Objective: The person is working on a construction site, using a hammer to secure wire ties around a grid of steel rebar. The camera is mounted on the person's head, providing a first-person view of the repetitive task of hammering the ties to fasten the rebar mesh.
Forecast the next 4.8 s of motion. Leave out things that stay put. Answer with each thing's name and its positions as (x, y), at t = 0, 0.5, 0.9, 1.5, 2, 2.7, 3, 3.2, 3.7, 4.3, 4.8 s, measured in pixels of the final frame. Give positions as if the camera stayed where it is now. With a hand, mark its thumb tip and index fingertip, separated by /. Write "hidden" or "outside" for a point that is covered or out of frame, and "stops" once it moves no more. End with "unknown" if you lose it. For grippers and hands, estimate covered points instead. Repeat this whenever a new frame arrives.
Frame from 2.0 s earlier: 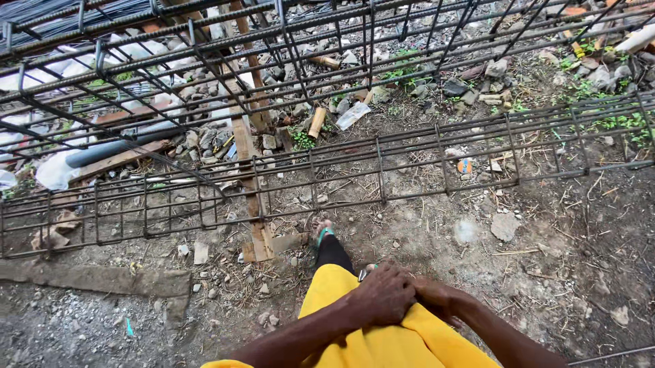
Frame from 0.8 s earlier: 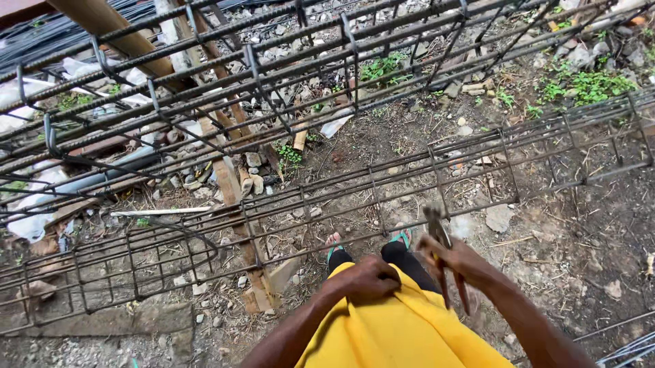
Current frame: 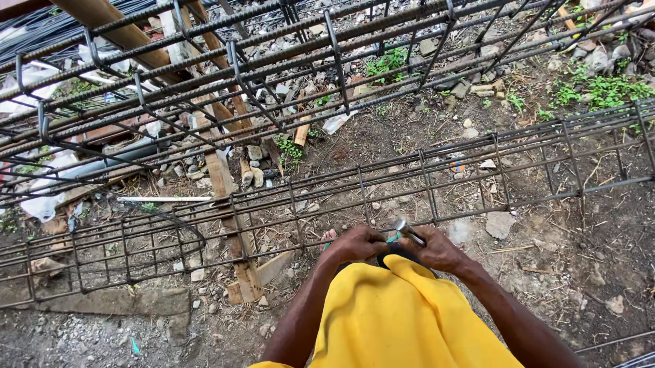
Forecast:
red-handled steel pincers: (411, 233) (400, 242) (403, 244) (397, 243) (393, 240) (400, 240) (418, 219) (404, 216) (384, 211) (377, 205) (382, 207)
thin piece of tie wire: (388, 232) (381, 228) (375, 230) (366, 233) (367, 234) (375, 232) (372, 213) (370, 202) (367, 202) stops
left hand: (387, 246)/(386, 252) (367, 204)/(380, 216) (345, 212)/(359, 222) (357, 233)/(362, 230) (357, 236)/(359, 235) (366, 235)/(367, 237) (349, 206)/(351, 204) (357, 199)/(355, 206) (361, 201)/(361, 202) (351, 191)/(356, 197) (354, 199)/(358, 199)
right hand: (398, 238)/(403, 250) (394, 246)/(395, 250) (402, 245)/(395, 239) (397, 246)/(391, 234) (390, 246)/(384, 237) (399, 245)/(395, 250) (405, 224)/(406, 228) (390, 218)/(390, 219) (377, 217)/(378, 220) (369, 209)/(368, 214) (371, 211)/(371, 214)

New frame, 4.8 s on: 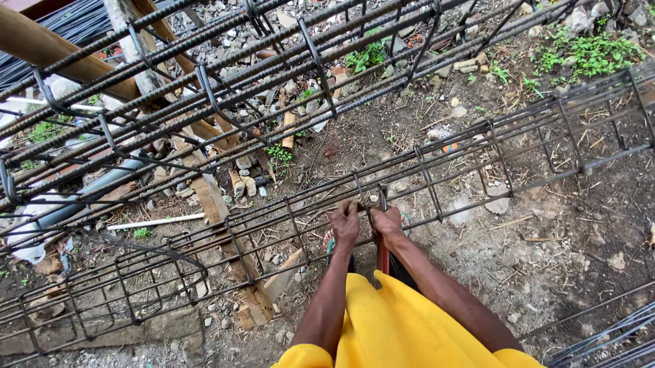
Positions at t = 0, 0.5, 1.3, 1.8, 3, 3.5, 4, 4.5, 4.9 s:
left hand: (353, 206)/(358, 206) (360, 207)/(365, 210) (358, 207)/(364, 209) (372, 207)/(369, 208) (365, 205)/(360, 207) (366, 205)/(358, 204) (358, 222)/(361, 208) (360, 221)/(366, 212) (364, 208)/(366, 213)

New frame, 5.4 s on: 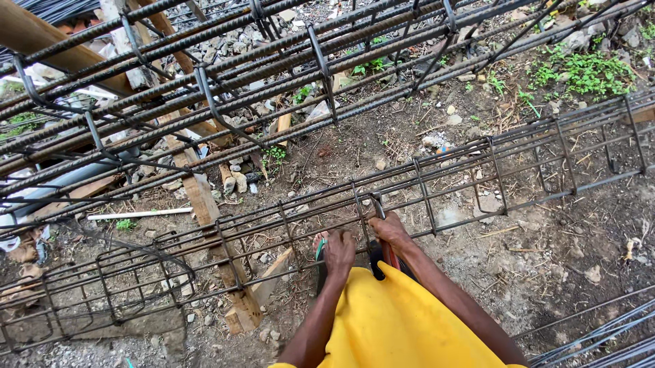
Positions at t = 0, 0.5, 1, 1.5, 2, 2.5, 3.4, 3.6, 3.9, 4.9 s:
red-handled steel pincers: (380, 212) (377, 211) (374, 209) (373, 211) (370, 212) (368, 209) (367, 203) (368, 223) (383, 237) (395, 213)
left hand: (349, 235)/(351, 232) (362, 232)/(359, 229) (367, 232)/(358, 235) (358, 212)/(361, 221) (350, 227)/(353, 225) (360, 221)/(361, 219) (355, 221)/(359, 218) (354, 222)/(355, 221) (354, 223)/(355, 218) (357, 211)/(358, 210)
right hand: (371, 222)/(372, 225) (371, 221)/(373, 226) (371, 221)/(372, 227) (368, 221)/(368, 225) (362, 227)/(365, 222) (359, 218)/(363, 219) (366, 216)/(369, 217) (367, 235)/(368, 238) (362, 227)/(369, 238) (402, 229)/(393, 221)

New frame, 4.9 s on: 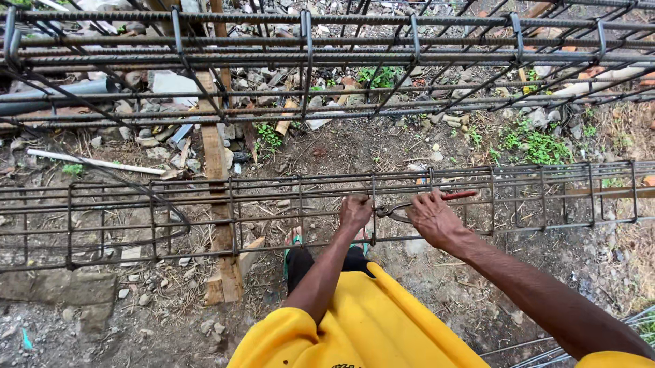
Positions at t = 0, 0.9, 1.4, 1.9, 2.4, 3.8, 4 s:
red-handled steel pincers: (420, 204) (420, 209) (427, 233) (424, 223) (422, 221) (427, 214) (428, 213)
left hand: (372, 200)/(371, 201) (383, 206)/(387, 202) (398, 221)/(403, 213) (422, 228)/(430, 217) (420, 221)/(420, 217) (417, 215)/(422, 205) (420, 215)/(419, 215)
right hand: (425, 219)/(415, 212) (422, 217)/(423, 217) (413, 238)/(423, 238) (441, 246)/(436, 234) (439, 234)/(443, 237) (440, 221)/(438, 204) (451, 228)/(447, 214)

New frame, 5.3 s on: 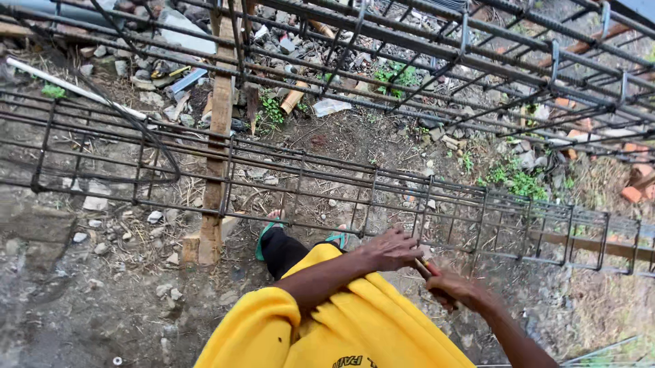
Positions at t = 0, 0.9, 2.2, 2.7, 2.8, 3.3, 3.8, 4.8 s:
red-handled steel pincers: (428, 272) (390, 253) (490, 273) (402, 253) (395, 246) (415, 250) (424, 284) (487, 324)
bent bundle of black tie wire: (160, 144) (160, 144) (160, 144) (150, 138) (148, 137) (139, 131) (212, 144) (367, 193)
left hand: (412, 261)/(419, 256) (398, 236)/(399, 227) (387, 230)/(390, 224) (366, 227)/(370, 222) (356, 228)/(358, 224) (190, 170)/(162, 159) (233, 156)/(221, 150) (418, 234)/(417, 233)
right hand: (425, 286)/(434, 294) (374, 283)/(371, 286) (466, 272)/(468, 267) (387, 254)/(388, 269) (379, 250)/(380, 260) (399, 253)/(396, 254) (410, 277)/(409, 286) (477, 320)/(467, 317)

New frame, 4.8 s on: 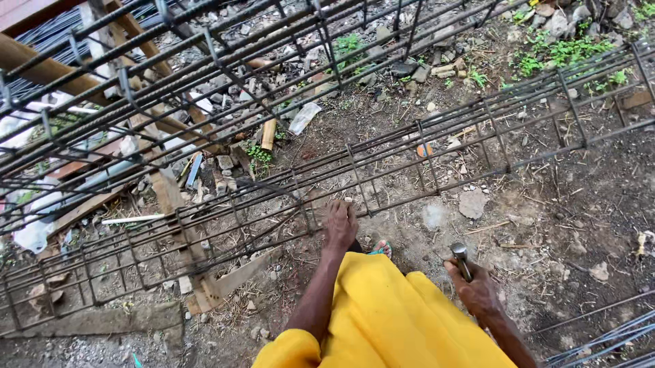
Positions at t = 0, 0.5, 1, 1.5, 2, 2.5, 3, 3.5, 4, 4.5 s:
red-handled steel pincers: (463, 266) (472, 271) (449, 228) (446, 205) (403, 198) (372, 190) (374, 190) (375, 183) stops
bent bundle of black tie wire: (292, 196) (279, 191) stops
left hand: (350, 208)/(352, 208) (362, 175)/(372, 176) (371, 194)/(367, 190) (365, 202)/(362, 207) (356, 207)/(355, 206) (355, 181)/(359, 186) (356, 183)/(357, 190) (345, 173)/(350, 178) (350, 177)/(352, 180) (350, 177)/(352, 182)
right hand: (446, 267)/(441, 267) (451, 269)/(448, 274) (432, 227)/(432, 229) (430, 203)/(432, 207) (397, 204)/(398, 204) (370, 197)/(370, 190) (376, 200)/(372, 195) (369, 191)/(370, 193) (366, 188)/(367, 193) (363, 187)/(365, 191)

